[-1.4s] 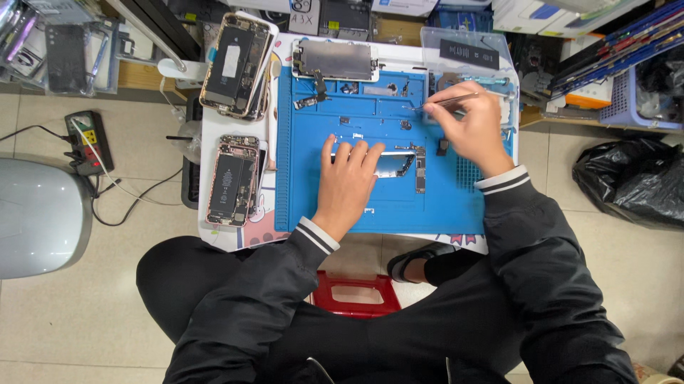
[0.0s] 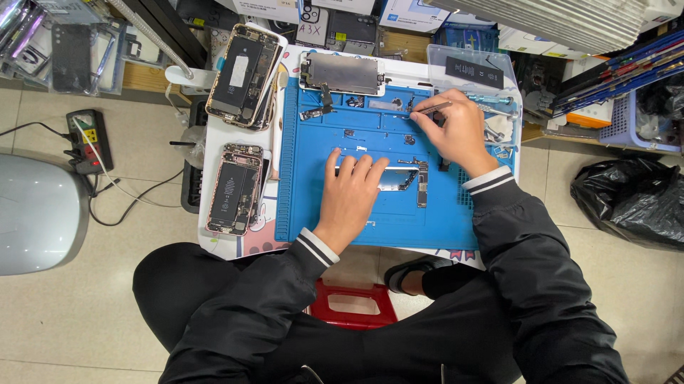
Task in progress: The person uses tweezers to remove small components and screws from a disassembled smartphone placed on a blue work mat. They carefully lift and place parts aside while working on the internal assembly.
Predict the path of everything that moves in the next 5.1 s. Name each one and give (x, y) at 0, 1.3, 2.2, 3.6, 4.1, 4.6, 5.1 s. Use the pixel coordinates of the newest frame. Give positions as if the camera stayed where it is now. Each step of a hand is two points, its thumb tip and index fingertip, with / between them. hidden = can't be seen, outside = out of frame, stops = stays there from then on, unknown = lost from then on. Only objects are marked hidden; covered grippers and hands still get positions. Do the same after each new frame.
metal tweezers: (430, 109) (478, 171) stops
silver precision screwdriver: hidden (481, 124) (522, 119) (399, 179) stops
opened smartphone with white-framed screen: (377, 179) (378, 178) (379, 176) (376, 181) (379, 180) (361, 181) (368, 180)
left hand: (373, 187)/(384, 161) (369, 183)/(385, 163) (359, 171)/(385, 156) (361, 174)/(382, 163) (363, 178)/(380, 164) (345, 188)/(353, 170) (362, 186)/(369, 163)
right hand: (417, 112)/(416, 110) (492, 163)/(484, 152) (511, 117)/(510, 116) (390, 178)/(393, 179) (390, 174)/(396, 179) (387, 181)/(394, 182) (391, 177)/(395, 180)

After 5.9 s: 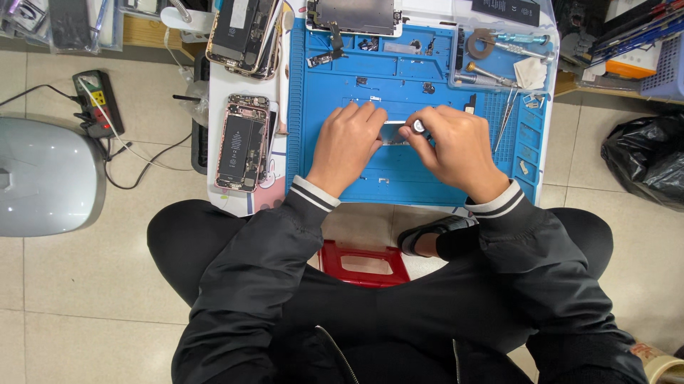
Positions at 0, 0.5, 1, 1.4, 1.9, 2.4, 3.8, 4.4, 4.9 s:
silver precision screwdriver: (416, 127) (418, 128) (418, 127) (419, 126) (402, 122) (393, 118) (401, 118) hidden hidden
left hand: (376, 141)/(381, 121) (377, 139)/(379, 128) (379, 140)/(380, 128) (382, 142)/(379, 130) (387, 139)/(377, 131) (386, 144)/(379, 130) (389, 143)/(384, 123) (395, 141)/(386, 124) (393, 136)/(385, 127)
right hand: (408, 125)/(410, 127) (410, 128)/(413, 128) (410, 125)/(415, 127) (410, 124)/(415, 126) (406, 118)/(408, 119) (401, 115)/(400, 110) stops

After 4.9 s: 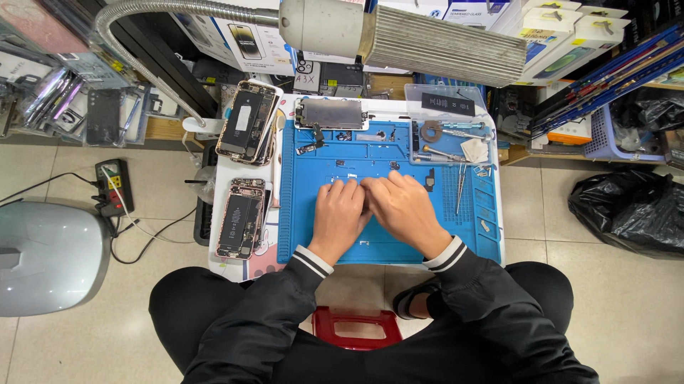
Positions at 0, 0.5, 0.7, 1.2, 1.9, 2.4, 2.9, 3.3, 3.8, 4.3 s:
silver precision screwdriver: hidden (371, 191) (371, 191) (369, 192) (370, 191) (371, 189) (390, 187) (391, 187) (462, 145) (452, 146)
left hand: (368, 206)/(359, 200) (370, 207)/(360, 197) (371, 206)/(360, 197) (370, 210)/(361, 197) (370, 210)/(361, 198) (367, 210)/(364, 192) stops
right hand: (368, 194)/(368, 185) (373, 192)/(369, 182) (373, 192)/(369, 182) (373, 194)/(367, 184) (373, 193)/(367, 184) (376, 190)/(372, 183) (393, 189)/(385, 183) (395, 189)/(386, 185) (469, 147)/(469, 142) (470, 156)/(467, 155)

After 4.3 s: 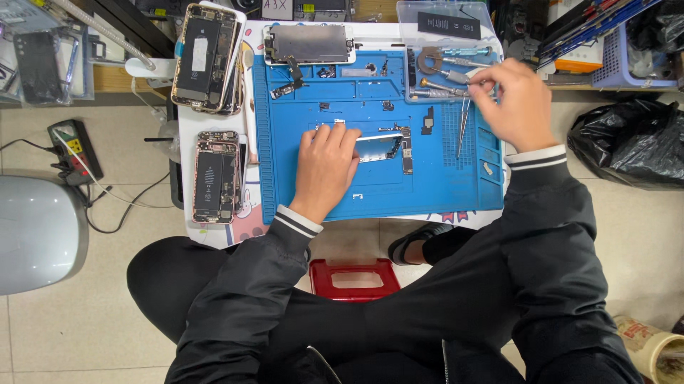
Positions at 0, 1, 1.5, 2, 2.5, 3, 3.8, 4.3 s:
metal tweezers: (463, 128) (427, 154) (403, 161) (392, 160) (389, 162) (389, 161) (389, 168) (386, 171)
right hand: (475, 87)/(472, 86) (406, 154)/(405, 154) (384, 164)/(380, 160) (377, 160)/(374, 158) (373, 161)/(371, 161) (373, 160)/(371, 161) (374, 168)/(370, 169) (372, 171)/(369, 172)

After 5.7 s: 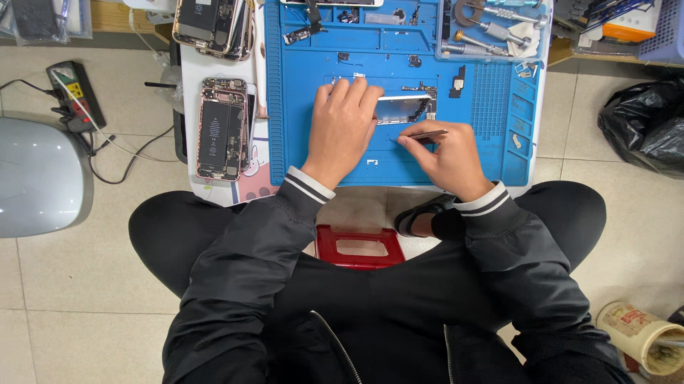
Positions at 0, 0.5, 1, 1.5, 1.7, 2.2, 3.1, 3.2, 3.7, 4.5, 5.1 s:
metal tweezers: (423, 134) (422, 136) (421, 135) (426, 132) (420, 135) (419, 136) (416, 141) (415, 141) (438, 128) (453, 118) (428, 129)
left hand: (373, 116)/(380, 95) (372, 117)/(379, 95) (372, 117)/(379, 94) (373, 116)/(380, 95) (373, 116)/(381, 94) (373, 118)/(381, 95) (373, 116)/(380, 95) (372, 116)/(381, 95) (376, 120)/(390, 92) (381, 130)/(378, 130) (366, 128)/(372, 121)
right hand: (404, 136)/(401, 137) (404, 136)/(400, 137) (405, 136)/(400, 135) (406, 131)/(404, 128) (402, 134)/(398, 132) (403, 135)/(399, 135) (402, 139)/(398, 138) (402, 139)/(397, 138) (406, 132)/(404, 136) (420, 120)/(417, 121) (410, 125)/(407, 125)

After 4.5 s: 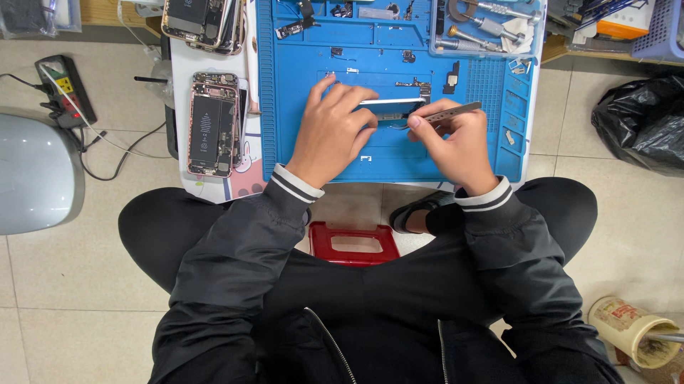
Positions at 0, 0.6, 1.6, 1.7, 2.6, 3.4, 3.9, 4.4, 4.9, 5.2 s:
metal tweezers: (446, 114) (421, 126) (420, 125) (419, 125) (437, 15) (414, 12) (416, 11) (441, 4) (518, 97) (494, 101)
left hand: (374, 126)/(371, 126) (359, 124)/(366, 117) (364, 114)/(362, 116) (364, 114)/(363, 116) (351, 110)/(357, 121) (358, 117)/(364, 115) (356, 121)/(365, 116) (358, 119)/(366, 116) stops
right hand: (413, 116)/(410, 117) (403, 122)/(400, 121) (402, 124)/(398, 124) (402, 124)/(398, 124) (406, 17)/(405, 29) (390, 18)/(391, 17) (391, 17)/(392, 15) (408, 10)/(408, 5) (508, 94)/(507, 75) (496, 91)/(495, 83)

